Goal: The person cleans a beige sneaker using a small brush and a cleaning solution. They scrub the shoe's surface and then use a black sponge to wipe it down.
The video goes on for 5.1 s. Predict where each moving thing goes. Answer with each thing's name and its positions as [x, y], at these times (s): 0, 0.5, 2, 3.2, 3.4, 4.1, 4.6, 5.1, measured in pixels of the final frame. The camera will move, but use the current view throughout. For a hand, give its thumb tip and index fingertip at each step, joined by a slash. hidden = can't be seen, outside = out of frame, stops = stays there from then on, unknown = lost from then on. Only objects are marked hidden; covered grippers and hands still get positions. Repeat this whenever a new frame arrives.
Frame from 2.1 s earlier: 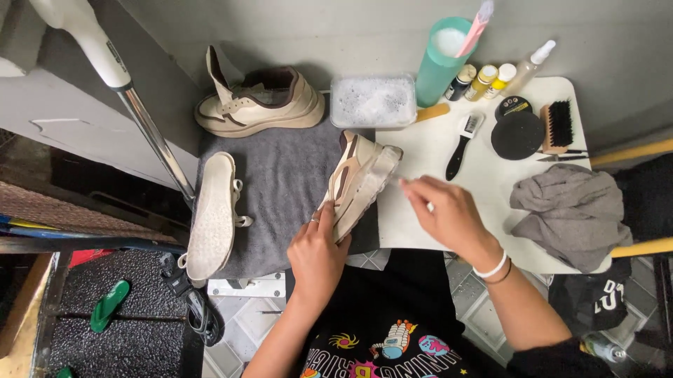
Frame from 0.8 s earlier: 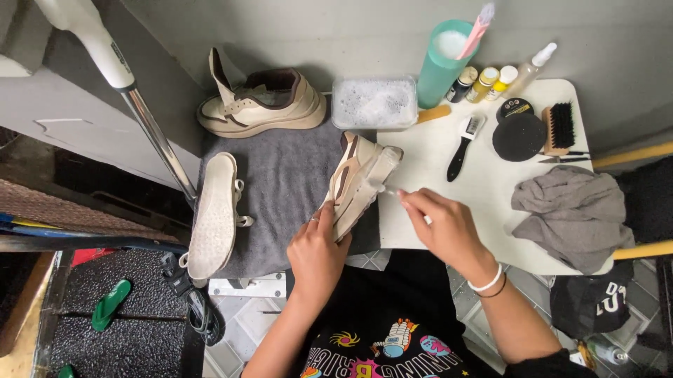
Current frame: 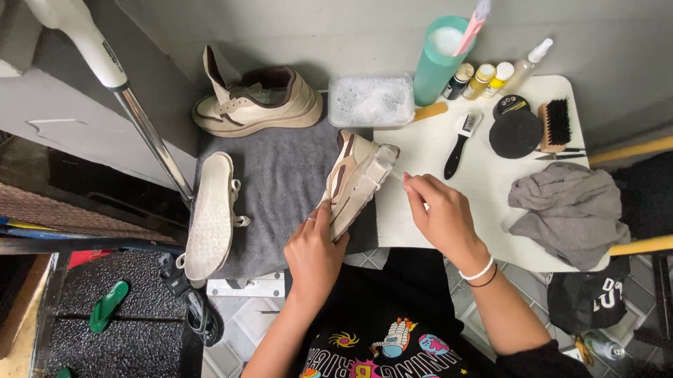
white toothbrush: [397, 174] [383, 194] [381, 178] [416, 123] [410, 131] [418, 160] [420, 150] [415, 166]
left hand: [340, 231]/[327, 205] [343, 232]/[330, 205] [336, 228]/[316, 201] [340, 230]/[324, 203] [339, 229]/[324, 203] [340, 232]/[325, 204] [339, 231]/[339, 211] [335, 230]/[339, 210]
right hand: [410, 187]/[404, 191] [399, 209]/[394, 215] [388, 195]/[382, 194] [427, 136]/[421, 126] [421, 146]/[415, 133] [428, 172]/[423, 166] [438, 163]/[428, 157] [436, 180]/[428, 181]

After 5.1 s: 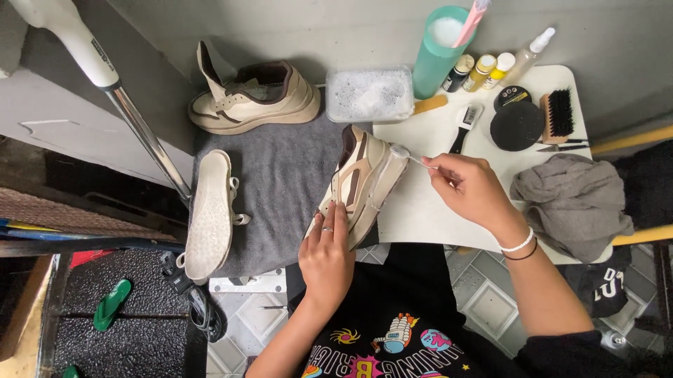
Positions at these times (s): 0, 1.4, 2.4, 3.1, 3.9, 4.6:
white toothbrush: [415, 161] [396, 191] [419, 161] [418, 168] [431, 126] [421, 164]
left hand: [335, 227]/[339, 206] [337, 225]/[339, 206] [343, 229]/[336, 203] [342, 229]/[331, 204] [343, 230]/[332, 204] [342, 227]/[326, 199]
right hand: [437, 174]/[429, 175] [415, 208]/[410, 213] [435, 178]/[427, 177] [432, 187]/[423, 179] [446, 146]/[438, 134] [436, 183]/[428, 170]

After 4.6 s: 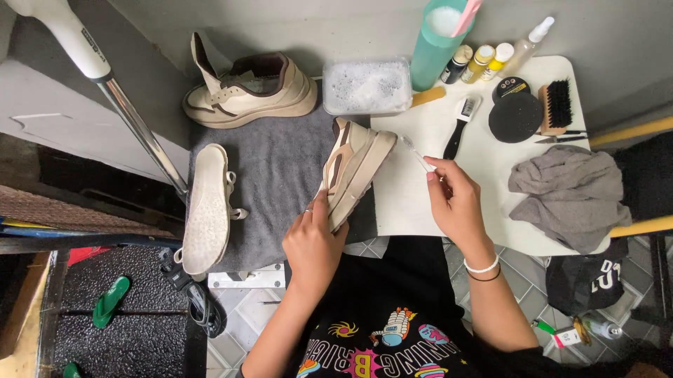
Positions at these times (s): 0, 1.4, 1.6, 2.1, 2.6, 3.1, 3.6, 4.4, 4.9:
beige sneaker with brown trim: [353, 170] [355, 153] [356, 152] [357, 154] [355, 151] [351, 148] [346, 143] [341, 152] [338, 162]
white toothbrush: [419, 156] [400, 165] [384, 169] [390, 163] [390, 158] [372, 173] [364, 180] [394, 159] [389, 165]
left hand: [340, 220]/[323, 193] [348, 204]/[323, 184] [351, 202]/[323, 181] [353, 203]/[324, 182] [353, 203]/[321, 182] [350, 199]/[317, 179] [348, 197]/[312, 177] [321, 204]/[312, 182] [316, 207]/[312, 185]
right hand: [434, 176]/[426, 162] [398, 197]/[394, 183] [382, 198]/[378, 187] [387, 190]/[381, 181] [386, 184]/[382, 176] [371, 202]/[366, 194] [366, 209]/[360, 203] [409, 176]/[399, 166] [404, 180]/[395, 177]

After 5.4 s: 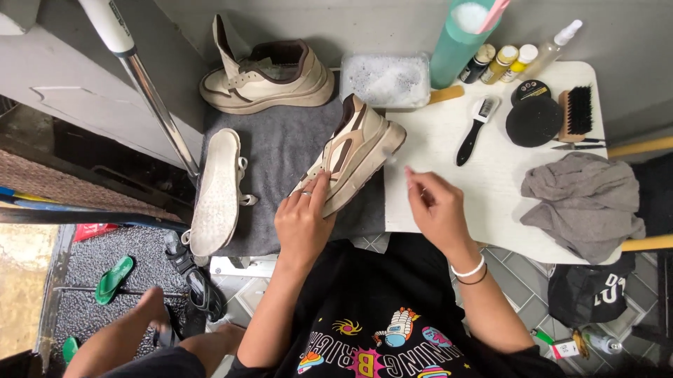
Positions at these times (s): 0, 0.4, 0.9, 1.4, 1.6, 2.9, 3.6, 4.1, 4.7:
white toothbrush: [401, 165] [401, 163] [409, 151] [400, 165] [405, 152] [401, 160] [403, 159] [391, 171] [394, 169]
right hand: [411, 183]/[404, 185] [410, 182]/[404, 180] [421, 168]/[414, 171] [411, 183]/[403, 186] [410, 178]/[404, 182] [415, 180]/[405, 178] [416, 181]/[410, 179] [404, 189]/[396, 188] [405, 187]/[395, 186]

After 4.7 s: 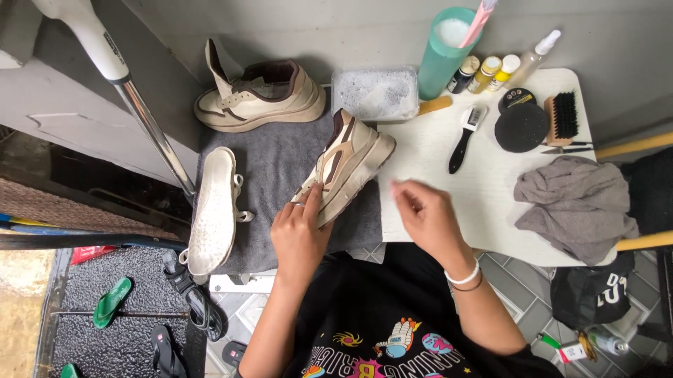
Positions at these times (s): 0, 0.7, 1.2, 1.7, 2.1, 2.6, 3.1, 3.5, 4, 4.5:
white toothbrush: [387, 180] [368, 194] [376, 189] [380, 187] [371, 192] [392, 177] [392, 172] [392, 177] [392, 175] [382, 187]
right hand: [398, 197]/[389, 196] [386, 208]/[379, 209] [393, 204]/[383, 206] [394, 202]/[385, 202] [389, 206]/[382, 207] [400, 195]/[394, 193] [405, 188]/[396, 189] [402, 192]/[396, 194] [402, 192]/[395, 194] [396, 202]/[387, 203]

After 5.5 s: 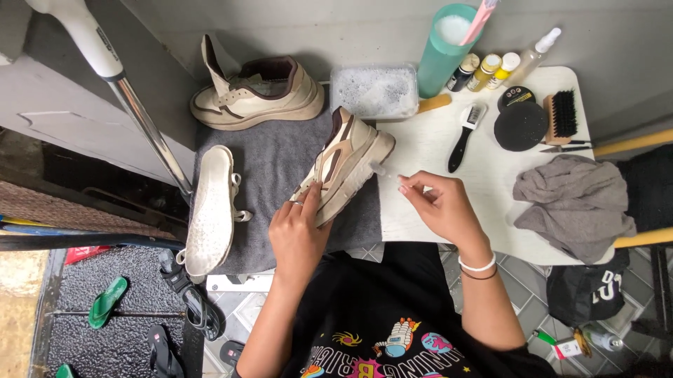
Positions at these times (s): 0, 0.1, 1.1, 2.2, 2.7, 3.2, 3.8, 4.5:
white toothbrush: [392, 174] [404, 172] [391, 168] [370, 184] [383, 178] [373, 185] [378, 180] [401, 157]
right hand: [407, 190]/[399, 191] [416, 184]/[409, 184] [404, 178]/[395, 181] [390, 199]/[383, 201] [395, 192]/[390, 197] [386, 200]/[382, 204] [391, 196]/[388, 196] [406, 173]/[403, 176]

